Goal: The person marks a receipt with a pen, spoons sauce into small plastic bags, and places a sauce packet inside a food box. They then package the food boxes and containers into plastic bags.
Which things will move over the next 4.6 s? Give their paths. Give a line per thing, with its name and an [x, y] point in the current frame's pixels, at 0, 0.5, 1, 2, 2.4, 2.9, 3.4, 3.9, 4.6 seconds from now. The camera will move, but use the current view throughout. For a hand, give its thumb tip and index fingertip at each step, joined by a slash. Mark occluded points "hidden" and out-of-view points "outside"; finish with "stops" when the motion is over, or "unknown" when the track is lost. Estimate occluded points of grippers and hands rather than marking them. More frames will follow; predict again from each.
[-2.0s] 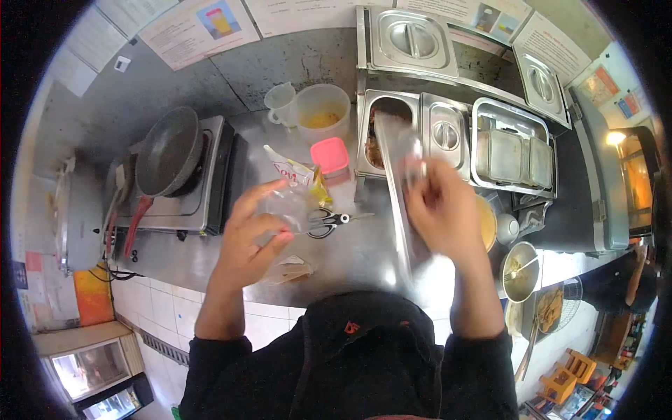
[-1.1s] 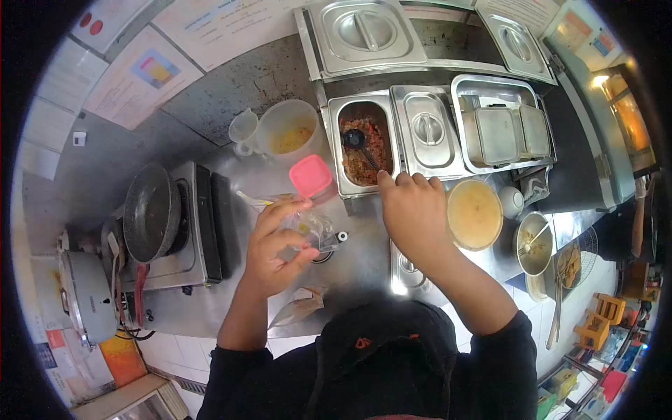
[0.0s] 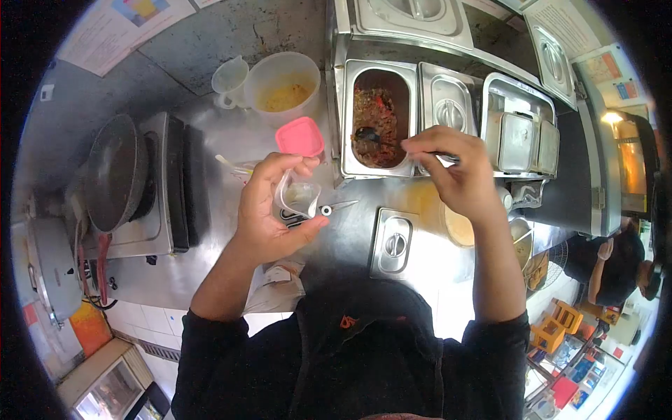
steel pan lid: [393, 243] [393, 243] [393, 243] [393, 243] [393, 243] [393, 243] [392, 247] [370, 244] [405, 147]
small clear zip bag: [298, 196] [304, 185] [317, 164] [416, 130] [407, 130] [376, 128] [254, 266] [201, 372] [415, 369]
black long-handled spoon: [404, 146] [425, 151] [451, 136] [526, 121] [490, 178] [504, 171] [374, 189] [374, 189] hidden
left hand: [323, 215]/[299, 157] [328, 205]/[307, 150] [337, 180]/[303, 117] [421, 145]/[411, 71] [428, 137]/[390, 61] [392, 146]/[359, 77] [185, 241]/[195, 134] [182, 391]/[132, 307] [418, 381]/[392, 353]
right hand: [417, 153]/[408, 145] [447, 146]/[443, 139] [487, 148]/[484, 144] [562, 115]/[575, 106] [502, 213]/[527, 231] [530, 213]/[547, 217] [385, 261]/[384, 250] [380, 263]/[376, 251] [443, 257]/[445, 233]

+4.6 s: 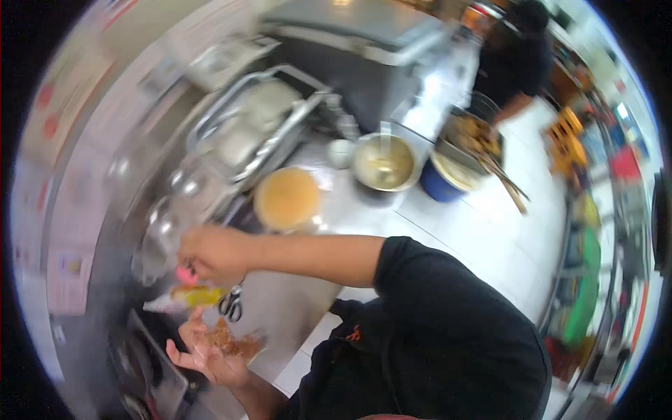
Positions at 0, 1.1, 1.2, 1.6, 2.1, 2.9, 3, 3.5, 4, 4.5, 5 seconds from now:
small clear zip bag: [231, 342] [589, 197] [596, 195] [596, 159] [567, 102] [531, 43] [524, 37] [502, 21] [470, 13] stops
left hand: [213, 346]/[167, 328] [605, 186]/[605, 187] [610, 184]/[610, 184] [608, 154]/[607, 153] [576, 92]/[576, 92] [524, 51]/[521, 51] [517, 48]/[515, 49] [491, 12]/[486, 11] [480, 7]/[476, 6] [478, 0]/[475, 1] outside
right hand: [207, 266]/[193, 256] [608, 191]/[607, 191] [612, 188]/[611, 189] [610, 155]/[610, 156] [579, 96]/[580, 99] [540, 39]/[539, 39] [532, 33]/[532, 33] [503, 16]/[502, 17] [477, 8]/[475, 6] [483, 2]/outside outside

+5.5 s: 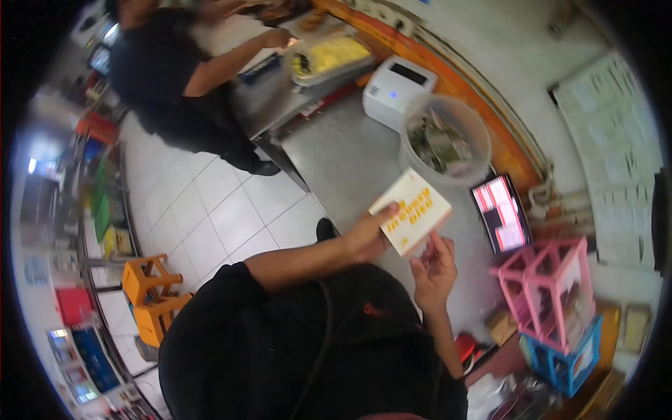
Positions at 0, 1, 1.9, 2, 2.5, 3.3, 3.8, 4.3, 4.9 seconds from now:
small clear zip bag: [431, 259] [431, 259] [431, 259] [431, 259] [431, 259] [429, 259] [459, 262] [325, 166] [307, 155]
white and orange food box: [411, 212] [384, 239] [348, 208] [363, 226] [370, 215] [383, 243] [393, 240] [348, 184] [306, 146]
left hand: [397, 202]/[409, 198] [382, 221]/[401, 232] [349, 192]/[355, 198] [363, 200]/[367, 208] [365, 240]/[373, 193] [371, 270]/[386, 210] [370, 271]/[377, 175] [318, 208]/[323, 128] [283, 160]/[285, 95]
right hand: [412, 257]/[432, 229] [395, 271]/[410, 270] [401, 253]/[417, 231] [381, 257]/[399, 216] [367, 245]/[392, 199] [434, 262]/[441, 250] [459, 262]/[462, 258] [380, 196]/[390, 185] [302, 148]/[303, 132]

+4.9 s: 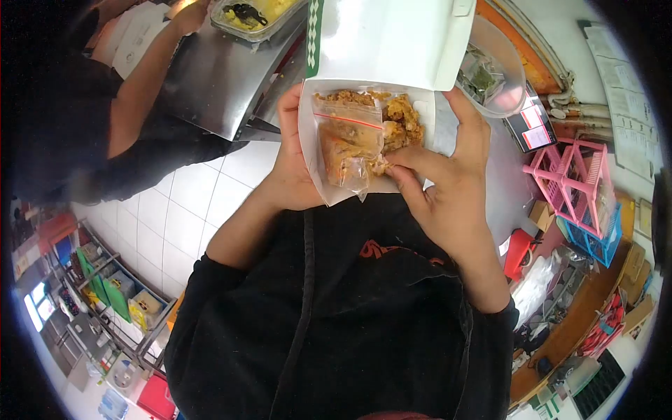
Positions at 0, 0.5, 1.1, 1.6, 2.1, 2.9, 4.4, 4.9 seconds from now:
small clear zip bag: [350, 142] [346, 123] [346, 123] hidden hidden hidden hidden hidden
white and orange food box: [368, 142] [347, 120] [357, 118] [362, 113] [354, 109] [356, 114] [501, 236] [554, 255]
left hand: [366, 189]/[320, 84] [344, 136]/[329, 94] [343, 85]/[336, 79] [349, 118]/[354, 99] [334, 114]/[332, 98] [361, 136]/[362, 108] [509, 244]/[503, 234] [560, 260]/[560, 250]
right hand: [403, 170]/[404, 149] [392, 174]/[390, 168] [381, 81]/[391, 77] [380, 127]/[379, 116] [368, 120]/[376, 119] [364, 127]/[374, 118] [526, 278]/[524, 279] [531, 282]/[528, 282]

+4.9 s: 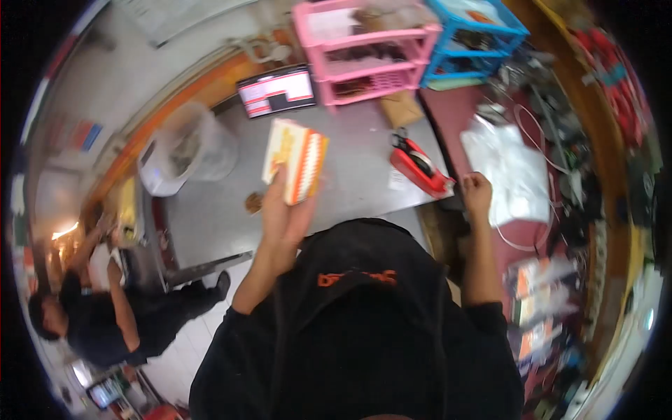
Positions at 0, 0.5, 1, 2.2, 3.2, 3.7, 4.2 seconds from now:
white and orange food box: [294, 161] [268, 171] [319, 180] [325, 184] stops
small clear cup of meat: [254, 203] [254, 203] [254, 203] [276, 192] [285, 192] stops
left hand: [276, 164]/[291, 149] [236, 180]/[266, 153] [303, 172]/[309, 170] [288, 194]/[267, 176] [279, 237]/[272, 248] [305, 251]/[293, 269] [327, 135]/[312, 140]
right hand: [461, 171]/[460, 175] [287, 191]/[284, 165] [351, 211]/[347, 205] [427, 219]/[429, 216] [582, 124]/[584, 123] [577, 116]/[581, 114] [579, 159]/[579, 153]

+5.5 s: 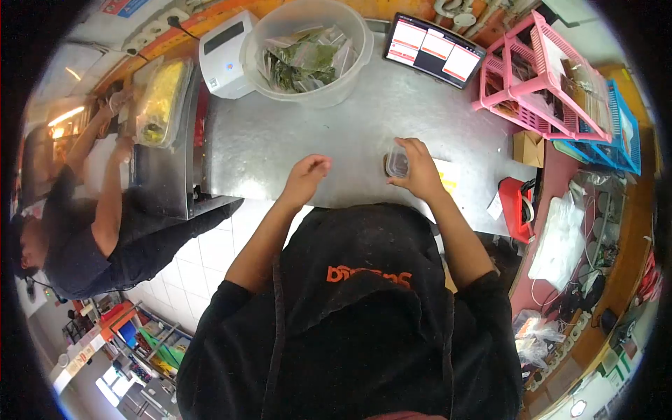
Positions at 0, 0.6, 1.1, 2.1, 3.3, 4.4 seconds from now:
small clear cup of meat: [392, 165] [350, 170] [270, 203] [314, 183] [457, 183] hidden
clear square plastic lid: [398, 161] [343, 167] [249, 206] [311, 182] [464, 183] hidden
white paper receipt: [495, 207] [495, 207] [495, 207] [495, 207] [495, 207] [572, 252]
left hand: [325, 159]/[329, 158] [326, 174]/[326, 162] [238, 213]/[254, 163] [284, 161]/[303, 150] [483, 183]/[477, 162] [561, 288]/[576, 231]
right hand: [393, 177]/[400, 138] [351, 180]/[340, 144] [255, 221]/[252, 138] [314, 153]/[315, 153] [533, 235]/[544, 227] [534, 231]/[533, 235]

